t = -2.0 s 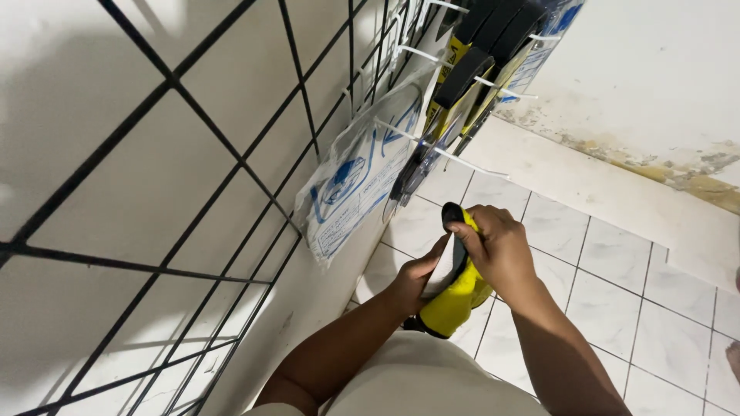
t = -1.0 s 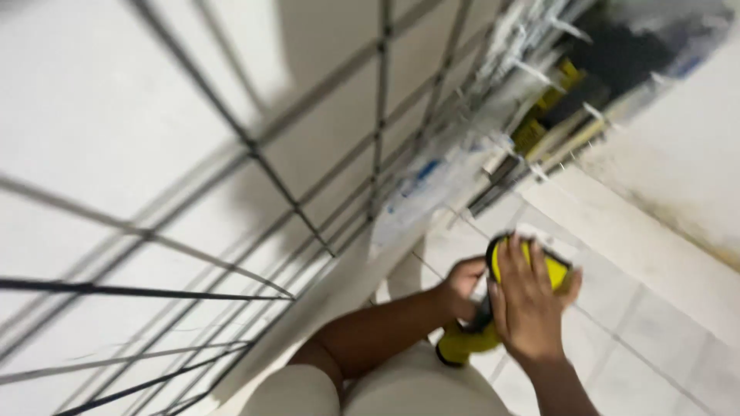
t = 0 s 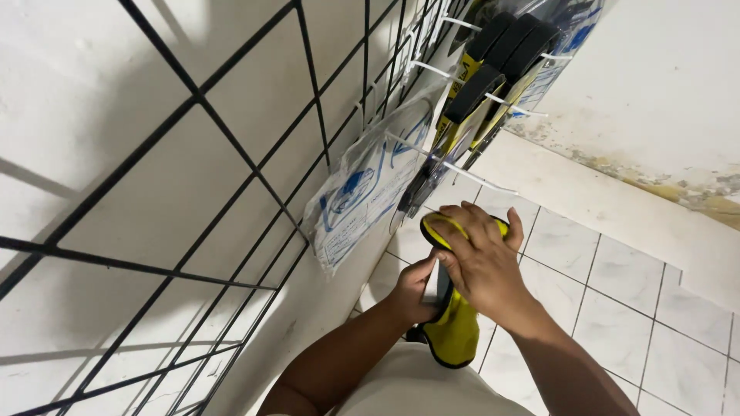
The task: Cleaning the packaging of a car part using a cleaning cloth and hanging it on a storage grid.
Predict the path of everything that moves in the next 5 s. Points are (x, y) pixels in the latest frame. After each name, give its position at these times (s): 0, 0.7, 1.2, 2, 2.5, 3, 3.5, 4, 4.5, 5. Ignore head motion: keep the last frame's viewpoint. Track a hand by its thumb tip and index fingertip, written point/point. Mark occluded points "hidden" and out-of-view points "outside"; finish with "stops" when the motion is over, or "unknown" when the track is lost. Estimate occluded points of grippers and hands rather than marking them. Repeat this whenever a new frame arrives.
yellow and black cleaning cloth: (456, 295) (457, 302) (457, 298) (466, 304) (461, 302) (462, 299) (455, 291) (455, 298) (477, 258) (459, 240)
OSK brake pad package: (437, 283) (438, 281) (435, 263) (444, 265) (443, 258) (444, 261) (434, 248) (437, 252) (447, 266) (433, 258)
left hand: (449, 295)/(451, 258) (428, 269)/(445, 246) (444, 291)/(447, 269) (417, 266)/(445, 256) (423, 258)/(440, 253) (445, 288)/(437, 274) (445, 277)/(433, 246) (456, 282)/(437, 271) (459, 303)/(446, 241) (445, 297)/(442, 256)
right hand: (435, 254)/(430, 219) (448, 235)/(456, 238) (462, 220)/(466, 229) (499, 227)/(486, 250) (486, 239)/(474, 242) (512, 235)/(490, 235) (459, 292)/(452, 270) (458, 295)/(455, 267) (469, 267)/(469, 230) (444, 281)/(438, 246)

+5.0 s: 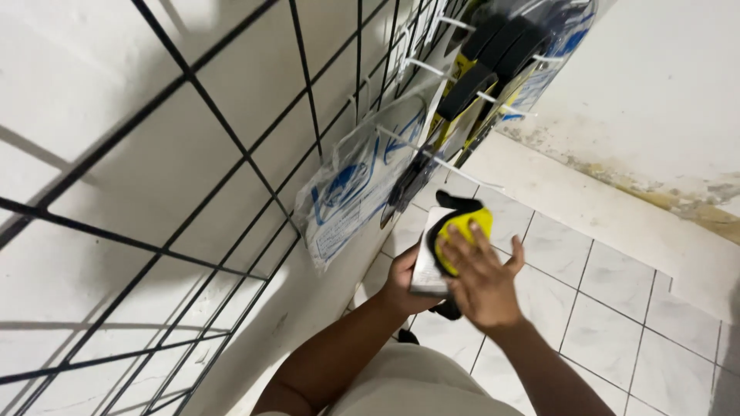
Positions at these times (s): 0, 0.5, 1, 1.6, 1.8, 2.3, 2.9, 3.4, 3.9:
yellow and black cleaning cloth: (460, 237) (464, 237) (456, 229) (513, 262) (472, 244) (466, 251) (449, 274) (451, 263) (463, 255)
OSK brake pad package: (435, 254) (435, 269) (449, 276) (452, 243) (450, 236) (452, 240) (451, 232) (439, 237) (436, 242)
left hand: (446, 294)/(443, 253) (430, 241)/(456, 236) (447, 258)/(466, 249) (456, 273)/(453, 237) (457, 288)/(448, 227) (428, 287)/(441, 239) (420, 234)/(449, 231) (428, 261)/(439, 233) (388, 237)/(442, 226)
right hand: (444, 277)/(440, 243) (431, 283)/(428, 244) (449, 247)/(447, 213) (544, 256)/(525, 250) (437, 276)/(453, 239) (431, 295)/(439, 247) (428, 319)/(417, 287) (440, 299)/(436, 265) (432, 274)/(440, 228)

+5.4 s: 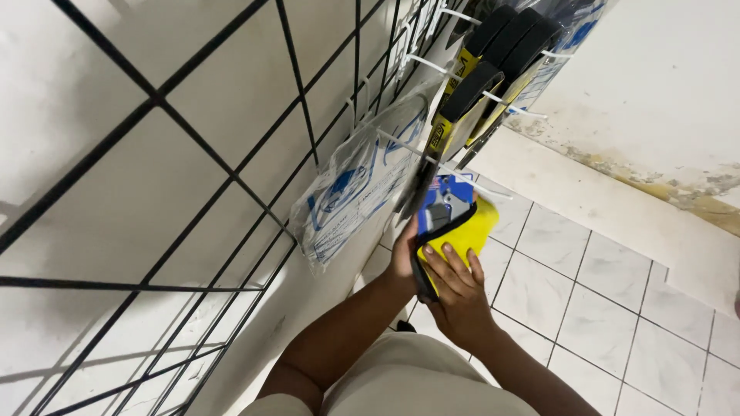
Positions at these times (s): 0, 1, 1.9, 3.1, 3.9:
yellow and black cleaning cloth: (456, 245) (449, 254) (454, 273) (460, 289) (483, 289)
OSK brake pad package: (445, 214) (442, 220) (458, 236) (466, 248) (456, 241)
left hand: (418, 219)/(459, 221) (418, 218)/(456, 207) (431, 238)/(477, 228) (436, 244)/(477, 239) (429, 224)/(482, 213)
right hand: (426, 292)/(423, 263) (434, 299)/(423, 265) (435, 319)/(421, 280) (441, 327)/(425, 302) (467, 325)/(464, 290)

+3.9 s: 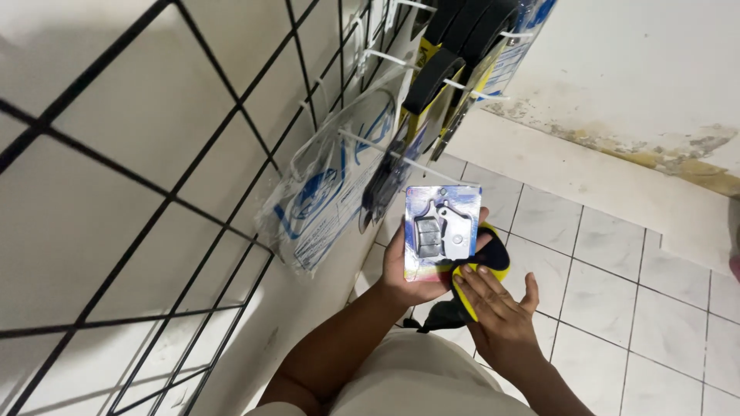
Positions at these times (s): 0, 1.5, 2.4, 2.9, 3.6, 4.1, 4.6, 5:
yellow and black cleaning cloth: (476, 277) (479, 235) (479, 258) (485, 240) (477, 237) (484, 255) (469, 273) (512, 240)
OSK brake pad package: (442, 232) (453, 214) (451, 250) (450, 244) (437, 250) (446, 254) (451, 224) (439, 224)
left hand: (413, 219)/(465, 201) (426, 214)/(461, 197) (433, 249)/(454, 235) (423, 224)/(466, 227) (408, 224)/(457, 225) (411, 229)/(460, 237) (429, 259)/(433, 227) (431, 249)/(419, 225)
right hand: (465, 315)/(457, 280) (466, 275)/(474, 235) (473, 272)/(478, 231) (486, 253)/(488, 214) (476, 259)/(469, 241) (484, 240)/(477, 218) (498, 234)/(490, 230) (554, 239)/(554, 205)

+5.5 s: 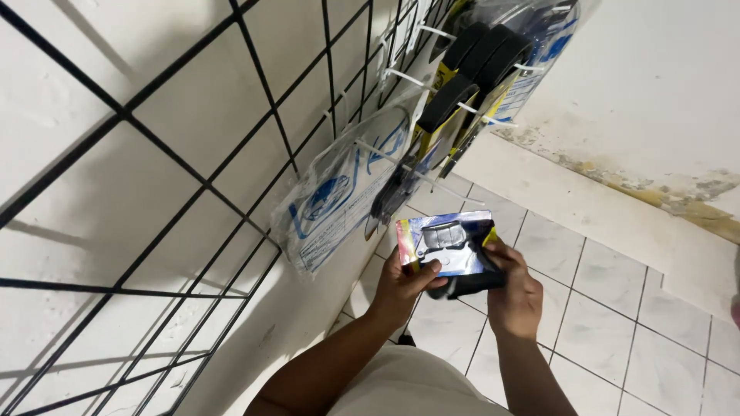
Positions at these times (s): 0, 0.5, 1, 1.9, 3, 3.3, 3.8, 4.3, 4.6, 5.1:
yellow and black cleaning cloth: (481, 266) (473, 277) (458, 283) (454, 289) (453, 297) (454, 297) (452, 296) (462, 284) (463, 294) (464, 294)
left hand: (437, 265)/(425, 245) (436, 269)/(422, 240) (436, 271)/(427, 248) (435, 273)/(428, 256) (436, 282)/(429, 257) (436, 280)/(430, 257) (436, 280)/(430, 261) (441, 285)/(439, 264) stops
right hand: (510, 270)/(485, 255) (481, 257)/(477, 266) (465, 263)/(471, 265) (476, 269)/(472, 265) (470, 275)/(469, 274) (465, 275)/(466, 268) (464, 283)/(465, 265) (473, 278)/(468, 262) (468, 276)/(473, 268) (477, 267)/(477, 268)

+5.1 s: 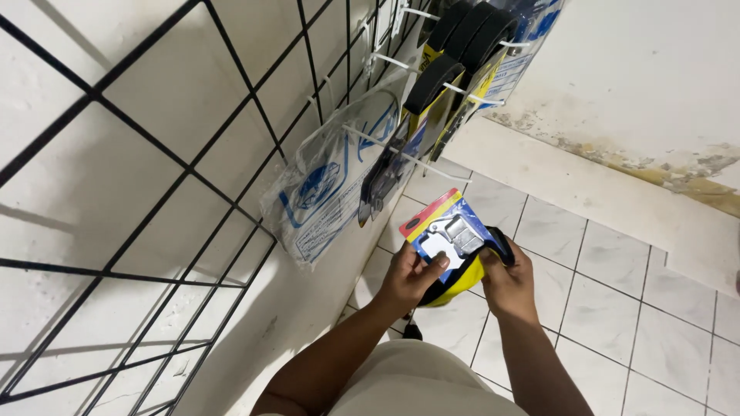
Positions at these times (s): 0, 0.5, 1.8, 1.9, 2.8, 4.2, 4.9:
yellow and black cleaning cloth: (465, 275) (462, 271) (455, 275) (455, 275) (445, 283) stops
left hand: (443, 268)/(440, 248) (439, 260)/(442, 241) (436, 255)/(421, 208) (435, 256)/(421, 209) (440, 255)/(420, 204) (443, 256)/(432, 208) (437, 255)/(427, 208)
right hand: (477, 249)/(477, 250) (474, 255)/(475, 247) (470, 256)/(470, 250) (471, 256)/(471, 252) (457, 261)/(464, 250) (465, 260)/(465, 245) (472, 253)/(467, 250)

